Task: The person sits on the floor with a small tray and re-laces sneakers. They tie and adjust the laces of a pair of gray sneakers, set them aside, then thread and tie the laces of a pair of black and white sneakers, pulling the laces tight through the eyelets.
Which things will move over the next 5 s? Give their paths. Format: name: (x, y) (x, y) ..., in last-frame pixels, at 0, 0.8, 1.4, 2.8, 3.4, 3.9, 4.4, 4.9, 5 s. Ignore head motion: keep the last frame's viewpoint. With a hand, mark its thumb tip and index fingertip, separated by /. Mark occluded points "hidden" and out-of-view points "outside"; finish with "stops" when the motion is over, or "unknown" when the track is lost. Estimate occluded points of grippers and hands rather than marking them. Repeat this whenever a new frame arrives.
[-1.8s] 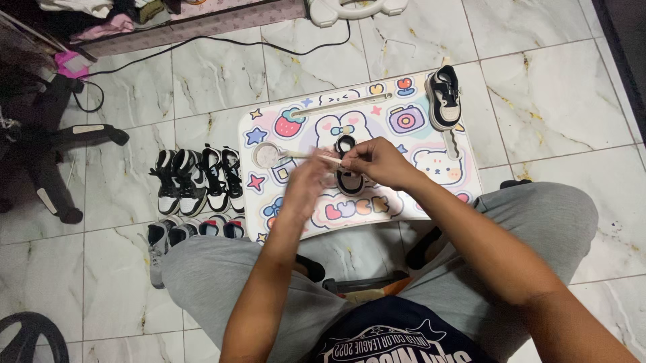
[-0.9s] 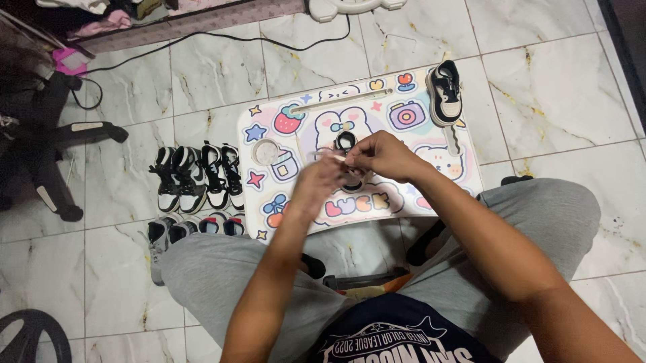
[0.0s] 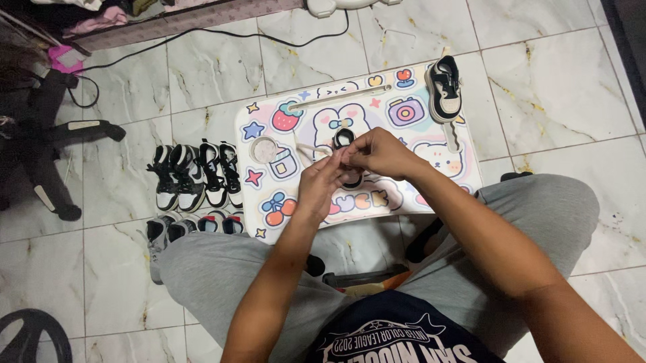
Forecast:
cream shoelace: (315, 150) (322, 154) (305, 146) (310, 151) (306, 158) (313, 169) (333, 151) (343, 159) (344, 160)
left hand: (333, 156)/(343, 154) (314, 148)/(325, 149) (328, 153)/(335, 156) (314, 147)/(320, 147) (339, 182)/(339, 190) (306, 152)/(297, 149) (314, 139)/(311, 135) (330, 148)/(333, 142) (334, 148)/(337, 142)
right hand: (348, 161)/(345, 164) (350, 167)/(347, 165) (343, 166)/(343, 167) (347, 167)/(337, 163) (369, 158)/(363, 157) (363, 146)/(357, 144) (351, 151)/(347, 150) (348, 141)/(339, 135) (346, 141)/(339, 136)

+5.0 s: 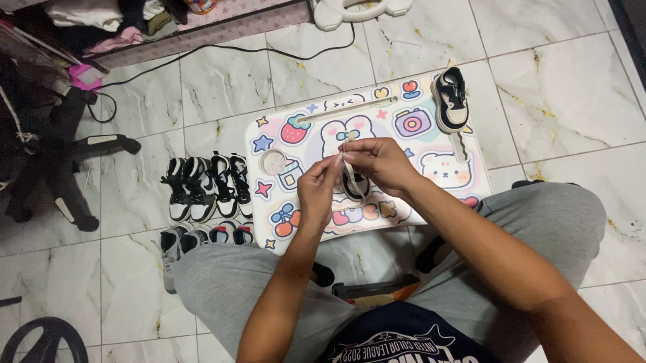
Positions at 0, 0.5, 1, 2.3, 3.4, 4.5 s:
cream shoelace: (347, 173) (351, 178) (353, 182) (351, 179) (349, 176) (325, 166)
left hand: (337, 162)/(340, 156) (338, 161)/(338, 150) (340, 159)/(342, 150) (329, 160)/(329, 147) (328, 160)/(342, 154) (299, 150)/(307, 149)
right hand: (349, 154)/(342, 150) (345, 160)/(341, 166) (349, 160)/(343, 162) (347, 161)/(342, 167) (342, 165)/(340, 177) (340, 172)/(340, 184)

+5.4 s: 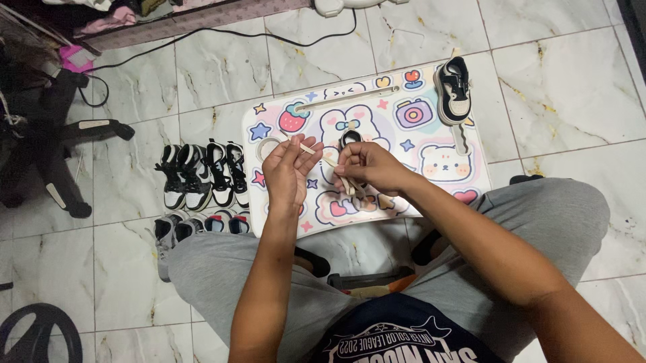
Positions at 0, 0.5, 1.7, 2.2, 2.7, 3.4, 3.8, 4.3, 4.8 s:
left hand: (293, 139)/(302, 139) (290, 142)/(299, 140) (316, 149)/(336, 145) (298, 144)/(308, 140) (284, 138)/(296, 133) (304, 141)/(315, 139) (294, 140)/(303, 138) (266, 138)/(276, 136) (266, 136)/(276, 136)

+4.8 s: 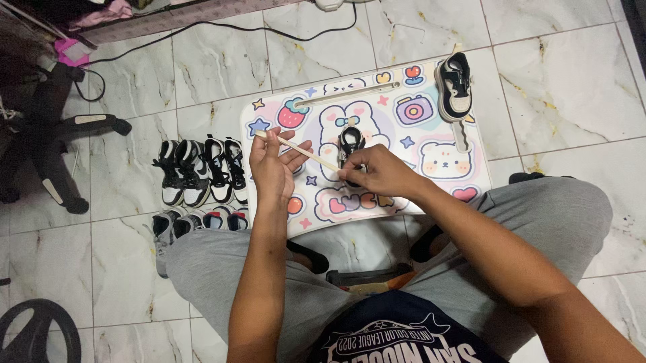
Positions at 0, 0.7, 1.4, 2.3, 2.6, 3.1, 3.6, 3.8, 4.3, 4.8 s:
cream shoelace: (315, 157) (318, 148) (318, 151) (335, 156) (334, 154) (320, 150) (313, 151) (314, 154) (316, 151) (319, 156)
left hand: (267, 131)/(277, 131) (266, 131)/(278, 129) (273, 139)/(299, 132) (319, 143)/(325, 135) (319, 143)/(325, 135) (288, 135)/(293, 130) (259, 132)/(263, 126) (256, 133)/(259, 127) (268, 139)/(272, 135) (273, 139)/(277, 136)
right hand: (344, 175)/(350, 178) (348, 155)/(363, 165) (341, 154)/(340, 164) (349, 161)/(342, 160) (341, 165)/(339, 163) (348, 166)/(348, 168) (355, 167)/(355, 175) (358, 174)/(359, 180) (366, 156)/(363, 164) (368, 168)/(362, 168)

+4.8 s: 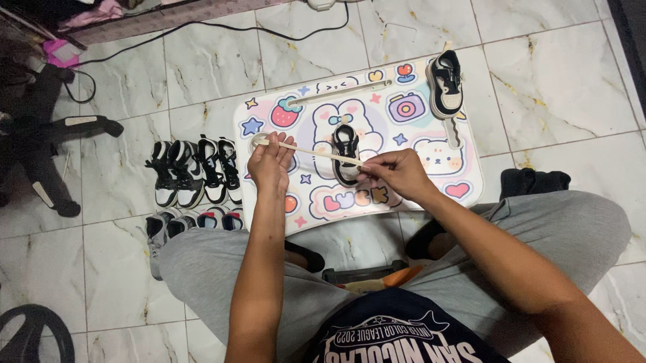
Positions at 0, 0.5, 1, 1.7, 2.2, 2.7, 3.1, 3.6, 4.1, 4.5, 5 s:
cream shoelace: (318, 154) (329, 174) (353, 166) (401, 151) (382, 181) (397, 173) (400, 185) (399, 183) (407, 156) stops
small black and white sneaker: (345, 154) (345, 154) (345, 154) (345, 154) (345, 154) (351, 148) (357, 142) (356, 156) (348, 155) stops
left hand: (272, 137)/(276, 135) (320, 149)/(326, 143) (329, 193)/(331, 192) (389, 144)/(399, 140) (375, 189)/(369, 170) (356, 174)/(343, 154) (356, 175)/(345, 153) (357, 174)/(341, 158) (341, 160)/(332, 155) stops
right hand: (368, 166)/(361, 167) (367, 203)/(361, 199) (380, 134)/(367, 136) (417, 107)/(413, 103) (376, 157)/(372, 153) (360, 161)/(362, 159) (365, 156)/(366, 155) (358, 152)/(358, 149) (350, 150)/(351, 148) stops

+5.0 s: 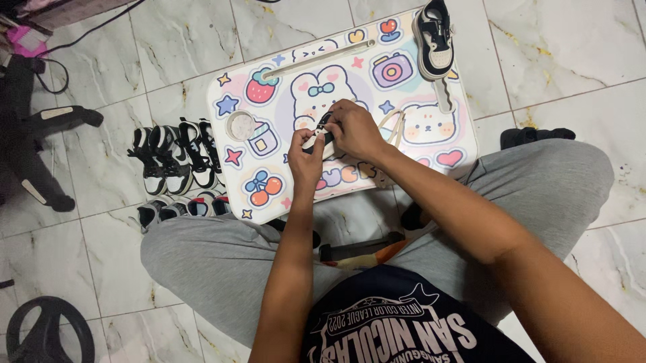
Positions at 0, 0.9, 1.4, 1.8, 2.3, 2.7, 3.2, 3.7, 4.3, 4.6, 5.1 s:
cream shoelace: (393, 129) (392, 129) (393, 131) (391, 131) (389, 131) (390, 129) (394, 128) (383, 137) (383, 134) (380, 131) (376, 127)
small black and white sneaker: (320, 135) (328, 129) (337, 126) (339, 128) (339, 127) (339, 130) (337, 125) (336, 118) stops
left hand: (321, 136)/(314, 134) (324, 136)/(318, 133) (325, 143)/(329, 131) (328, 143)/(333, 134) (328, 142)/(329, 139) (308, 135)/(310, 134) (325, 137)/(317, 133) (313, 136)/(308, 130) (323, 132)/(322, 133) (305, 132)/(307, 132) (320, 128)/(321, 133)
right hand: (330, 127)/(330, 124) (329, 137)/(339, 136) (341, 143)/(347, 145) (342, 141)/(346, 146) (338, 143)/(343, 146) (341, 144)/(348, 146) (350, 154)/(351, 144) (341, 171)/(333, 148) (338, 169)/(329, 146) stops

